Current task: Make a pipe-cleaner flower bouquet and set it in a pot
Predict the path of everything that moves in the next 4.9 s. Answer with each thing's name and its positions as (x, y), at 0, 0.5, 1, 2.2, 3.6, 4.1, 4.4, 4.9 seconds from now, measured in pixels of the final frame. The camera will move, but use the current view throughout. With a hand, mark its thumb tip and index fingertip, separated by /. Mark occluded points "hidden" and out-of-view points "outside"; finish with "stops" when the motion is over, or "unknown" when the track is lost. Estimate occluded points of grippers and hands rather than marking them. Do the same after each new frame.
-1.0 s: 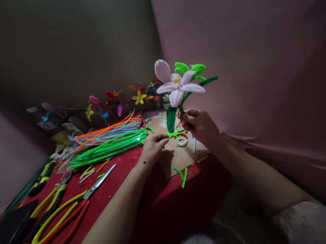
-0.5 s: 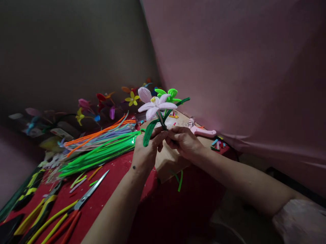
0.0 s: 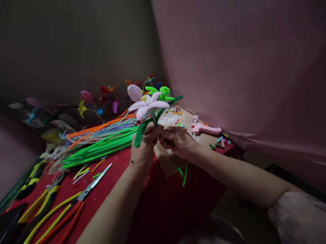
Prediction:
pink and green pipe-cleaner bouquet: (153, 110) (136, 104) (131, 112) (138, 115) (153, 120) (155, 120) stops
left hand: (164, 129)/(162, 133) (149, 123)/(150, 125) (143, 131)/(143, 132) (149, 132)/(150, 132) (159, 136)/(160, 137) (160, 140)/(160, 141) (159, 137)/(160, 138) (156, 134)/(156, 138)
right hand: (159, 131)/(164, 136) (172, 130)/(170, 125) (179, 139)/(181, 143) (161, 134)/(156, 137) (153, 134)/(158, 135) (154, 134)/(158, 138) stops

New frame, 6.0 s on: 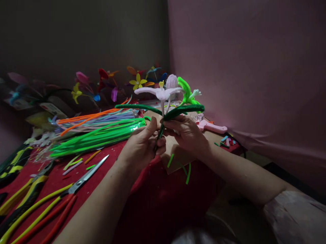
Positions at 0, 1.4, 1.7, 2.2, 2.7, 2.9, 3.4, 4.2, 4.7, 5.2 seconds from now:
pink and green pipe-cleaner bouquet: (167, 105) (161, 101) (158, 98) (158, 97) (163, 93) (166, 93) (167, 99) (166, 101) (168, 101) (161, 98)
left hand: (162, 120)/(165, 129) (166, 128)/(164, 129) (163, 128)/(160, 133) (160, 126)/(160, 135) (161, 129)/(162, 139) (165, 129)/(165, 140) (164, 131)/(162, 144) (165, 125)/(163, 133) (167, 128)/(164, 135) (163, 128)/(166, 134)
right hand: (164, 123)/(169, 127) (164, 125)/(166, 125) (161, 125)/(162, 129) (160, 119)/(162, 122) (160, 125)/(160, 126) (166, 126)/(165, 122) (163, 125)/(168, 132) (164, 121)/(163, 126) (163, 119)/(163, 125) (164, 122)/(164, 129)

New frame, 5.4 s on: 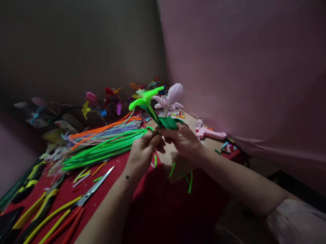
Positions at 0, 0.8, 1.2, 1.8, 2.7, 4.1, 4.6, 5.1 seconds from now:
pink and green pipe-cleaner bouquet: (158, 110) (150, 104) (142, 97) (138, 103) (134, 103) (138, 108) (142, 107) (158, 109)
left hand: (165, 138)/(165, 142) (150, 131)/(152, 136) (146, 125)/(148, 133) (144, 129)/(145, 139) (135, 134)/(138, 144) (142, 136)/(143, 145) (144, 140)/(144, 146) (147, 140)/(149, 144)
right hand: (160, 131)/(164, 136) (148, 124)/(152, 130) (140, 120)/(143, 127) (133, 123)/(140, 128) (134, 129)/(132, 132) (137, 131)/(141, 136) (138, 126)/(144, 131) (144, 124)/(146, 131)

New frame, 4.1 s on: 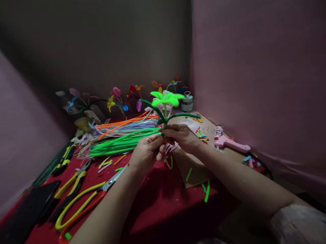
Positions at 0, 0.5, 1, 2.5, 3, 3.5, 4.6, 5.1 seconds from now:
pink and green pipe-cleaner bouquet: (166, 110) (169, 109) (184, 113) (172, 113) (175, 113) (169, 109) (171, 114) (172, 109)
left hand: (166, 138)/(165, 146) (165, 140)/(165, 147) (171, 142)/(171, 146) (169, 143)/(169, 148) (163, 140)/(167, 149) (165, 137)/(165, 147) (163, 138)/(166, 146) (167, 140)/(166, 152)
right hand: (163, 133)/(164, 137) (164, 127)/(167, 133) (170, 126)/(170, 133) (166, 133)/(169, 138) (167, 135)/(162, 138) (167, 131)/(168, 142) (166, 136)/(160, 136) (165, 135)/(160, 136)

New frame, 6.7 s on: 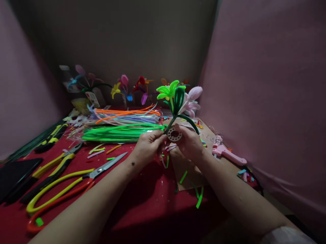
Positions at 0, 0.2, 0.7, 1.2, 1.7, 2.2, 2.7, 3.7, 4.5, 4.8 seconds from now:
pink and green pipe-cleaner bouquet: (178, 105) (181, 108) (186, 108) (190, 113) (183, 104) (180, 107) (193, 110) (181, 104) (180, 109) (182, 109)
left hand: (169, 137)/(168, 144) (168, 139)/(166, 147) (166, 135)/(168, 142) (167, 137)/(166, 142) (172, 141)/(171, 147) (172, 141)/(174, 153) (170, 137)/(172, 148) (173, 143)/(171, 152) (171, 139)/(171, 147) (166, 141)/(165, 145)
right hand: (175, 126)/(171, 133) (175, 133)/(170, 131) (171, 132)/(164, 132) (168, 132)/(166, 136) (170, 132)/(165, 134) (171, 133)/(164, 135) (174, 134)/(164, 134) (172, 133)/(167, 134) (171, 135)/(164, 134) (169, 132)/(167, 134)

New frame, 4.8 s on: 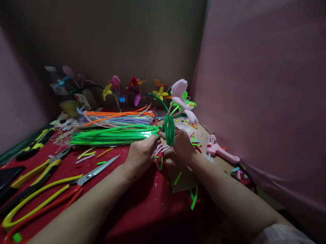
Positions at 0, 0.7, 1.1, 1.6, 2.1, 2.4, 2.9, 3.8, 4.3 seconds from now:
pink and green pipe-cleaner bouquet: (174, 110) (172, 107) (172, 102) (166, 107) (177, 106) (176, 109) (171, 106) (164, 106) (167, 107)
left hand: (159, 143)/(159, 146) (164, 140)/(162, 147) (166, 142)/(165, 150) (164, 140)/(162, 148) (164, 141)/(163, 148) (159, 143)/(160, 143) (164, 140)/(162, 147) stops
right hand: (161, 134)/(159, 135) (162, 134)/(157, 137) (164, 135)/(159, 136) (163, 132)/(156, 134) (163, 133)/(160, 137) (161, 133)/(161, 139) (159, 133)/(158, 141) (159, 135)/(160, 139) (160, 136)/(157, 141)

